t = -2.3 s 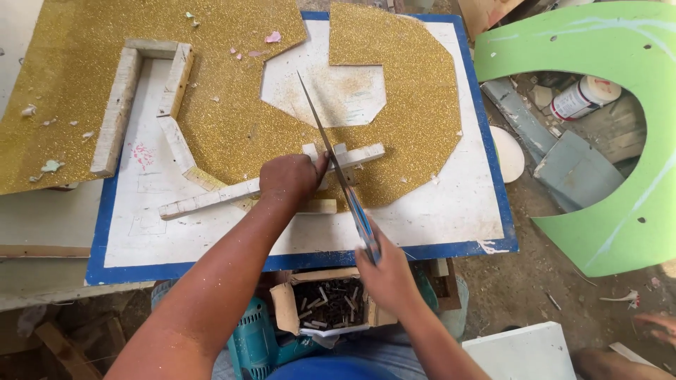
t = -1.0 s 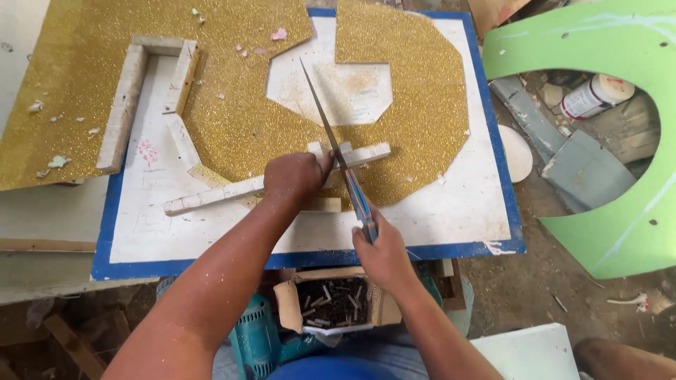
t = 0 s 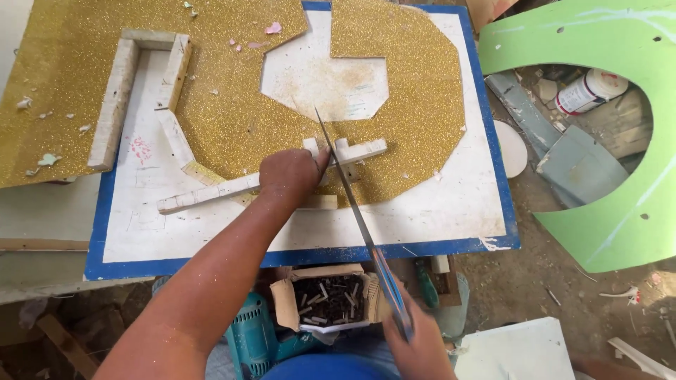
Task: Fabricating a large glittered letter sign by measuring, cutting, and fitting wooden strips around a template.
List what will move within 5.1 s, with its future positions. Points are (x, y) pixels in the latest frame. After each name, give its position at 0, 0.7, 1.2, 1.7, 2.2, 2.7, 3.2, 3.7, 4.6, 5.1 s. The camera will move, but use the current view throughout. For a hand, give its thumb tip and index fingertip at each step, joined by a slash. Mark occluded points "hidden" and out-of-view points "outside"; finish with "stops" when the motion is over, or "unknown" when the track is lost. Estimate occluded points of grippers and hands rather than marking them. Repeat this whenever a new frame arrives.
hand saw with blue handle: (367, 234) (363, 231) (338, 160) (355, 207) (373, 249) (344, 174) (344, 178) (377, 253) (355, 206) (375, 255)
right hand: (389, 315)/(388, 275) (379, 305)/(382, 269) (353, 227)/(360, 196) (373, 281)/(380, 247) (389, 326)/(400, 292) (360, 243)/(363, 212) (361, 247)/(360, 216) (397, 329)/(406, 298) (369, 279)/(374, 247) (397, 343)/(404, 300)

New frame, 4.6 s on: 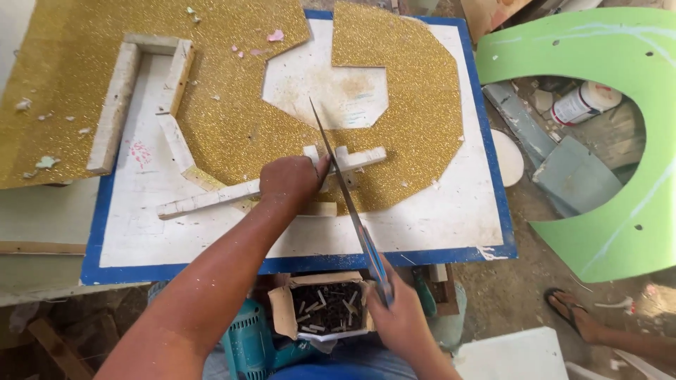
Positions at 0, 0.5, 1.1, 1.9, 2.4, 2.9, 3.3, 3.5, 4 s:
hand saw with blue handle: (354, 213) (373, 262) (357, 220) (370, 258) (342, 185) (338, 166) (368, 252) (350, 207) (366, 247)
right hand: (367, 286)/(372, 254) (394, 352)/(401, 308) (373, 299)/(377, 262) (384, 336)/(396, 300) (356, 258)/(363, 223) (350, 234)/(352, 209) (383, 327)/(390, 290) (362, 282)/(369, 250) (382, 328)/(389, 286)

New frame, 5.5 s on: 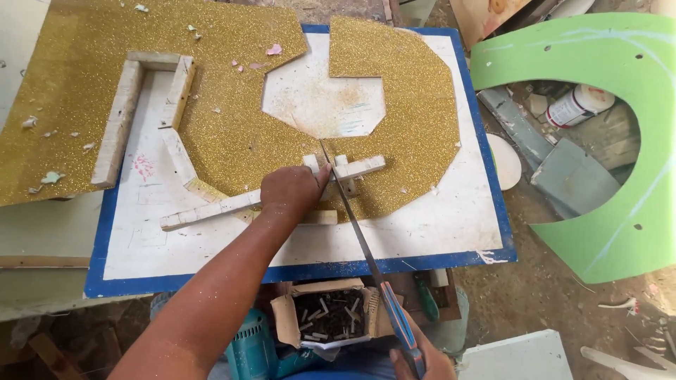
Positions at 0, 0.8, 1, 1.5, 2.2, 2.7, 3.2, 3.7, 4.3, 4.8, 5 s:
hand saw with blue handle: (372, 264) (371, 263) (345, 203) (372, 271) (369, 264) (335, 180) (347, 209) (371, 266) (332, 173) (366, 251) (335, 180)
right hand: (394, 343)/(401, 310) (391, 342)/(397, 304) (361, 271)/(363, 237) (393, 355)/(398, 312) (388, 343)/(394, 301) (350, 251)/(356, 221) (363, 279)/(369, 246) (398, 351)/(397, 311) (344, 235)/(359, 206) (384, 316)/(390, 286) (355, 240)/(357, 214)

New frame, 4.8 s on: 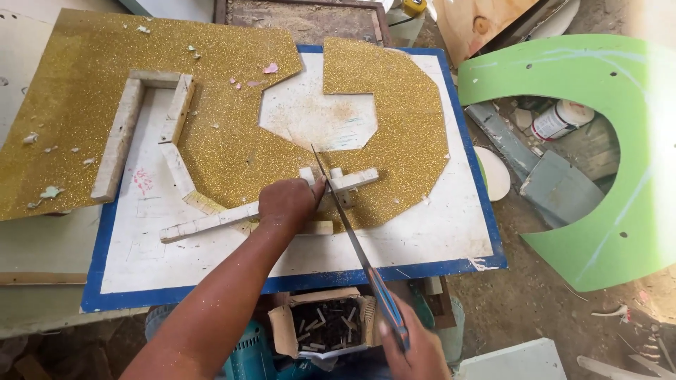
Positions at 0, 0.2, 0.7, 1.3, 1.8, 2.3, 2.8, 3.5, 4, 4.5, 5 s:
hand saw with blue handle: (362, 258) (332, 189) (366, 261) (359, 249) (325, 175) (354, 235) (355, 243) (327, 176) (340, 173) (356, 185) (341, 165)
long white wooden strip: (268, 206) (270, 207) (268, 205) (268, 205) (269, 206) (269, 206) (267, 204) (271, 210) (296, 215) (296, 215) (287, 198)
left hand: (324, 178)/(302, 201) (326, 177)/(303, 201) (324, 179)/(302, 202) (324, 176)/(304, 202) (324, 176)/(303, 200) (324, 177)/(302, 203) (324, 175)/(301, 196) (324, 177)/(301, 194) (305, 158)/(311, 145) (347, 177)/(336, 167) (302, 157)/(291, 162)
right hand: (381, 320)/(386, 291) (352, 247)/(353, 222) (387, 323)/(391, 298) (385, 319)/(386, 289) (345, 233)/(345, 211) (378, 302)/(377, 274) (378, 321)/(379, 289) (347, 240)/(349, 215) (362, 252)/(366, 224) (375, 265)/(379, 236) (360, 228)/(362, 205)

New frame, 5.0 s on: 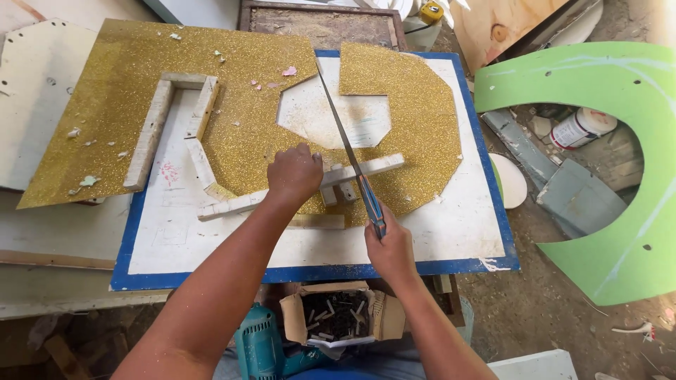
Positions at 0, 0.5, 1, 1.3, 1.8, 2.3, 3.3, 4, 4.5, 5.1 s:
hand saw with blue handle: (354, 163) (350, 164) (352, 163) (351, 164) (384, 240) (363, 195) (381, 235) (381, 237) (354, 171) (358, 184)
left hand: (317, 154)/(306, 160) (330, 152)/(309, 160) (337, 148)/(312, 156) (334, 152)/(316, 164) (333, 156)/(314, 158) (333, 155)/(313, 151) (332, 158)/(314, 151) (328, 157)/(313, 147) (326, 158)/(313, 149) (329, 162)/(314, 153)
right hand: (370, 223)/(373, 202) (369, 224)/(369, 201) (370, 222)/(372, 201) (369, 222)/(372, 200) (405, 302)/(410, 280) (381, 254)/(383, 234) (403, 305)/(403, 276) (405, 303)/(404, 279) (373, 224)/(368, 210) (376, 243)/(373, 228)

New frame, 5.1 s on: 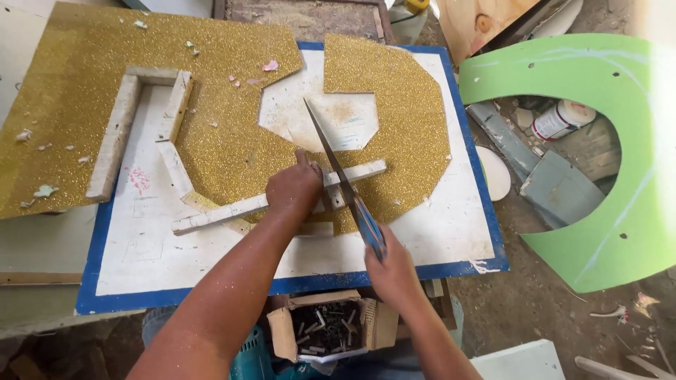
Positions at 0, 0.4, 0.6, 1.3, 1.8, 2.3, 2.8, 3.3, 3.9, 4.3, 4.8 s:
hand saw with blue handle: (346, 188) (366, 230) (370, 239) (374, 247) (377, 242) (346, 183) (428, 180) (422, 193) stops
long white wooden strip: (280, 197) (279, 196) (279, 197) (279, 199) (280, 197) (261, 201) (258, 203) (258, 203) (115, 270) (138, 257) (138, 263)
short white wooden strip piece: hidden hidden hidden hidden hidden (361, 169) (361, 169) (361, 169) (381, 206) (363, 226) (357, 222)
left hand: (315, 164)/(298, 154) (310, 161)/(297, 150) (311, 162)/(297, 152) (310, 163)/(297, 151) (311, 160)/(299, 153) (310, 164)/(301, 163) (321, 157)/(293, 153) (305, 212)/(294, 164) (148, 249)/(136, 231) (170, 256)/(179, 240) (322, 239)/(332, 209)
right hand: (367, 250)/(362, 234) (386, 293)/(387, 271) (396, 306)/(393, 281) (398, 311)/(398, 286) (405, 309)/(406, 283) (367, 240)/(361, 228) (429, 237)/(437, 217) (373, 203)/(367, 183) (388, 219)/(391, 202) (383, 231)/(374, 213) (367, 231)/(360, 210)

